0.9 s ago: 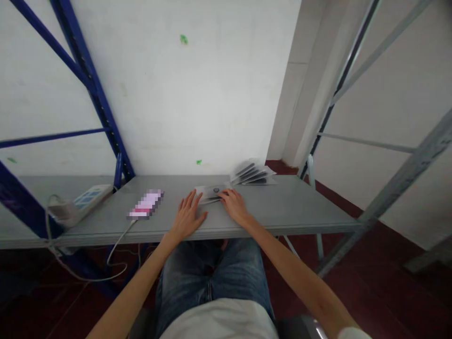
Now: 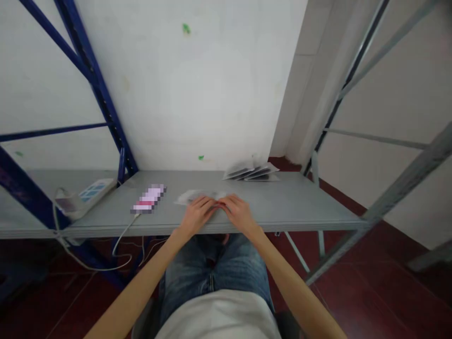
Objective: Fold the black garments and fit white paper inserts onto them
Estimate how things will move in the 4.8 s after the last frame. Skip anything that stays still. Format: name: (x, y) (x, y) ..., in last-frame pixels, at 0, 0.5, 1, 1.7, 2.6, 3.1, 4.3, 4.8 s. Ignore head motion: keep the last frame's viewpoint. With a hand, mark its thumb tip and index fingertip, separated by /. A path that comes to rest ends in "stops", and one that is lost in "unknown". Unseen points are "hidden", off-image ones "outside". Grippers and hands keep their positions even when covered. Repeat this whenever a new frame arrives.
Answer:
translucent white packet: (201, 197) (218, 195) (225, 195) (225, 201) (227, 202) (210, 195) (223, 193) (226, 190)
black sock: hidden hidden hidden hidden hidden (252, 203) (220, 204) (220, 204)
left hand: (217, 208)/(220, 205) (204, 197)/(204, 197) (206, 199)/(205, 201) (218, 214)/(217, 198) (217, 215)/(222, 208) (198, 203)/(200, 205) (218, 203)/(220, 196) (209, 195)/(209, 196)
right hand: (220, 205)/(216, 204) (239, 194)/(234, 194) (248, 191)/(245, 190) (231, 202)/(233, 204) (232, 202)/(234, 207) (260, 201)/(269, 209) (223, 205)/(222, 204) (250, 194)/(251, 195)

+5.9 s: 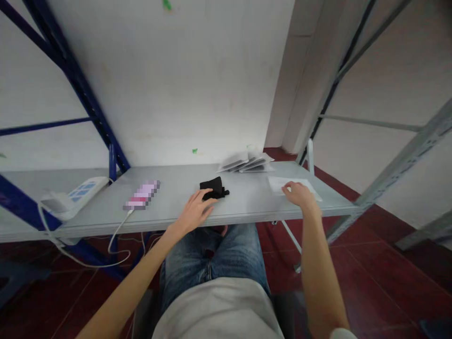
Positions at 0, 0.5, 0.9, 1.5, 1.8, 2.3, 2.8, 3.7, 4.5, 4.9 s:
black sock: (213, 188) (204, 186) (213, 191) (214, 190) (213, 190) (210, 198) (206, 195) (211, 189) (209, 194) (208, 193)
left hand: (211, 206)/(217, 201) (200, 192)/(194, 180) (201, 197)/(201, 194) (189, 194)/(188, 180) (183, 196)/(188, 189) (186, 199)/(183, 202) (178, 181)/(178, 182) (200, 166)/(202, 165) (209, 196)/(206, 185) (211, 199)/(206, 185)
right hand: (285, 188)/(285, 188) (219, 200)/(216, 194) (235, 197)/(233, 196) (244, 194)/(240, 183) (245, 190)/(240, 184) (247, 204)/(253, 211) (242, 194)/(238, 189) (237, 171)/(237, 164) (219, 200)/(228, 187) (225, 193)/(231, 181)

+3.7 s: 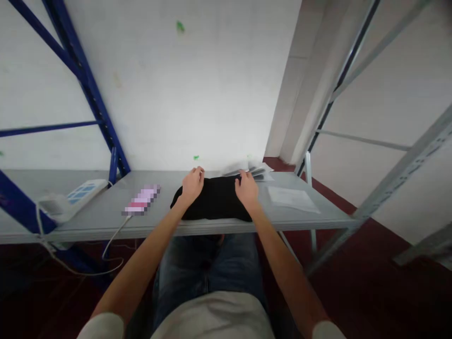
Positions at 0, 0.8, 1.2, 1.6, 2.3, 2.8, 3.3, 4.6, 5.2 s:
black sock: (215, 198) (213, 202) (212, 201) (206, 207) stops
translucent white packet: hidden (234, 169) (234, 169) (235, 172) (209, 194) (209, 194) (208, 194) (216, 193) (218, 198)
left hand: (202, 173)/(204, 172) (210, 203)/(206, 192) (212, 206)/(206, 192) (212, 205)/(207, 191) (207, 206)/(211, 203) (208, 206)/(209, 205) (203, 200)/(204, 200) (193, 195)/(194, 196) (213, 207)/(214, 205)
right hand: (239, 179)/(239, 172) (220, 207)/(229, 195) (225, 201)/(232, 189) (243, 175)/(238, 169) (213, 208)/(209, 205) (213, 202)/(210, 203) (213, 197)/(211, 201) (242, 187)/(240, 186) (230, 202)/(225, 193)

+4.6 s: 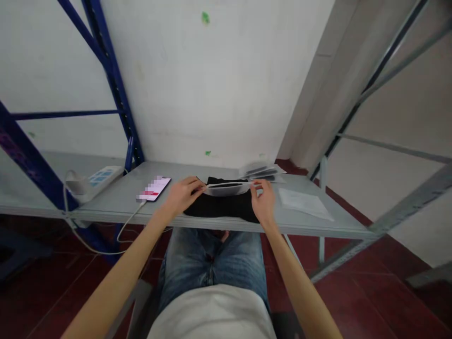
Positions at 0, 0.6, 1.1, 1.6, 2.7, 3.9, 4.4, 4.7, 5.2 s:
translucent white packet: (229, 188) (230, 194) (227, 193) (213, 179) (222, 183) (298, 184) (304, 200) stops
black sock: hidden (237, 197) (232, 197) hidden (240, 188) (240, 188) (240, 188) (242, 188) (249, 190)
left hand: (206, 189)/(206, 190) (224, 202)/(225, 200) (217, 199)/(220, 195) (195, 177)/(194, 180) (220, 192)/(223, 192) (212, 201)/(208, 191) (217, 201)/(215, 187) (234, 201)/(237, 192) (240, 188)/(238, 185)
right hand: (254, 185)/(253, 184) (241, 199)/(236, 190) (237, 194)/(232, 191) unknown

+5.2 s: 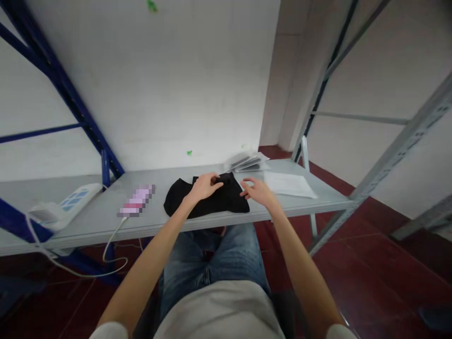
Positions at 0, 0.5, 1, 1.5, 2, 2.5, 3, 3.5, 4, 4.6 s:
black sock: (220, 186) (217, 187) (213, 190) (208, 187) (207, 187) (202, 189) (201, 191) (198, 191) (201, 194) (203, 194)
left hand: (223, 184)/(221, 180) (209, 186)/(206, 184) (211, 203)/(208, 194) (181, 187)/(168, 179) (183, 186)/(182, 183) (173, 199)/(180, 196) (172, 197)/(179, 188) (169, 176)/(170, 179) (177, 216)/(177, 214) (174, 218)/(179, 217)
right hand: (241, 182)/(242, 182) (227, 189)/(235, 178) (232, 187)/(235, 179) (236, 182)/(238, 175) (237, 182)/(236, 180) (244, 192)/(239, 189) (242, 207)/(238, 204) (242, 199)/(237, 200) (243, 202)/(241, 203) (245, 210)/(241, 208)

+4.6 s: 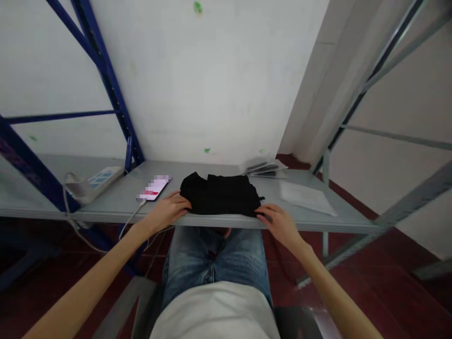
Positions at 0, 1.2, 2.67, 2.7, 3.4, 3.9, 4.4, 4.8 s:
translucent white packet: hidden (256, 164) (256, 164) (256, 164) (256, 164) (256, 167) (255, 166) (234, 165)
left hand: (188, 211)/(193, 211) (203, 193)/(206, 181) (221, 187)/(215, 179) (221, 187)/(215, 179) (221, 187)/(214, 178) (235, 193)/(230, 183) (238, 203)/(232, 187) (220, 184)/(219, 167)
right hand: (258, 215)/(254, 212) (254, 203)/(248, 196) (226, 188)/(234, 179) (226, 188)/(234, 179) (230, 183)/(241, 175) (250, 171)/(250, 158) (257, 169)/(253, 164) (245, 166)/(241, 159)

